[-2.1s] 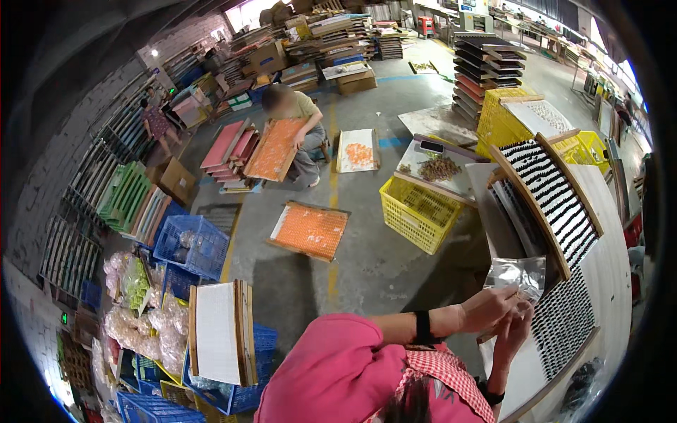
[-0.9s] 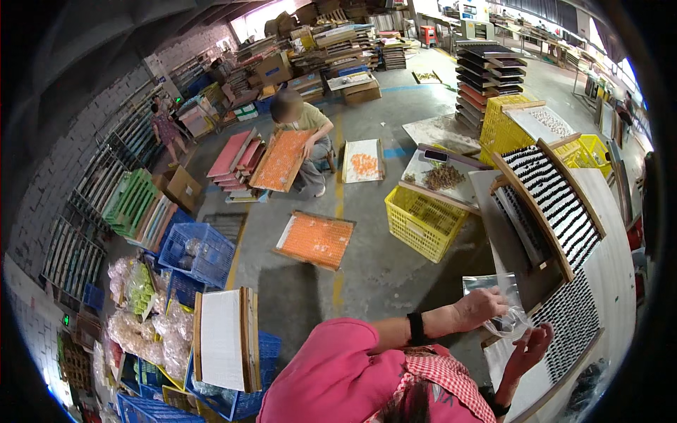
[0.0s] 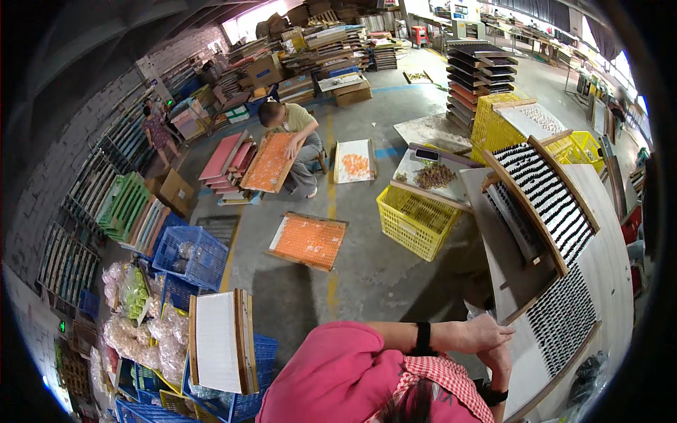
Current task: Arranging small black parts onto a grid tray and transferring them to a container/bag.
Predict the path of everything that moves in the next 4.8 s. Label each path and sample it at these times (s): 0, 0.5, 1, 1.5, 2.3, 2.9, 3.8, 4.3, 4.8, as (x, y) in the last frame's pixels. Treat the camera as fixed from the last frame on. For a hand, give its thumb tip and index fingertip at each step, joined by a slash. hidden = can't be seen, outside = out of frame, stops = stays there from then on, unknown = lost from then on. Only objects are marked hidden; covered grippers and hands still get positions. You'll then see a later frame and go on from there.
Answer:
clear plastic zip bag: (479, 317) (488, 308) (517, 306) (539, 332) (527, 349) (528, 351) (536, 370) (540, 359) (534, 353)
small white plastic tray: hidden outside outside outside (521, 420) (510, 401) (541, 397) outside (545, 421)
left hand: (487, 344)/(503, 337) (468, 313)/(493, 301) (493, 300)/(526, 293) (519, 326)/(546, 328) (516, 352)/(538, 351) (506, 360)/(536, 359) (520, 370)/(550, 352) (544, 358)/(564, 343) (531, 342)/(538, 344)
right hand: (476, 343)/(479, 331) (509, 367)/(510, 359) outside outside outside outside/(511, 416) (569, 386)/(568, 388) unknown

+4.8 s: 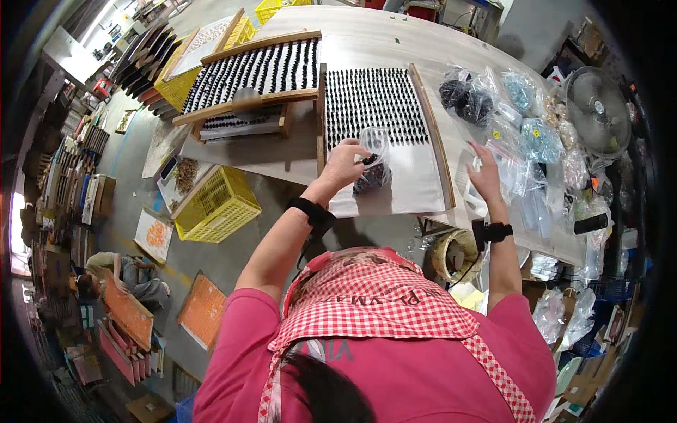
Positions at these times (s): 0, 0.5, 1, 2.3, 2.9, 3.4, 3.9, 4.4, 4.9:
clear plastic zip bag: (372, 163) (386, 172) (371, 172) (373, 174) stops
left hand: (356, 164)/(364, 155) (379, 175)/(377, 169) (361, 168)/(354, 164) (356, 173)/(352, 172) (355, 172)/(353, 172) (359, 172)/(356, 172) (355, 172)/(355, 172) (360, 175)/(361, 172) (360, 176)/(361, 173)
right hand: (467, 168)/(468, 146) (408, 145)/(401, 140) (416, 148)/(415, 141) (418, 157)/(415, 149) (413, 151)/(412, 145) (414, 153)/(413, 145) stops

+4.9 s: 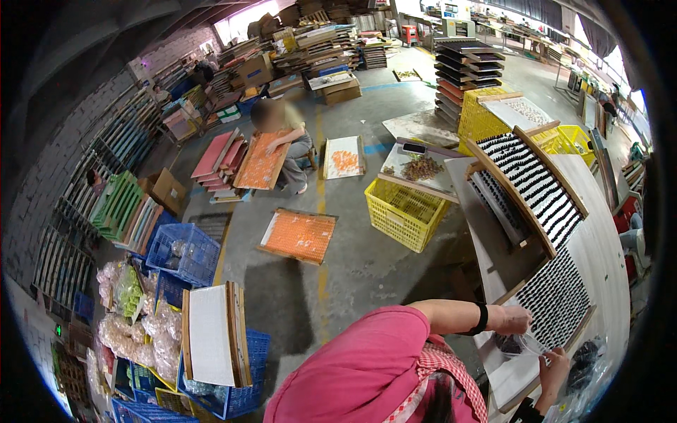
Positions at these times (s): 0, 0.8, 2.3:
right hand: (543, 362)/(547, 356) (522, 342)/(528, 329) (523, 343)/(525, 340)

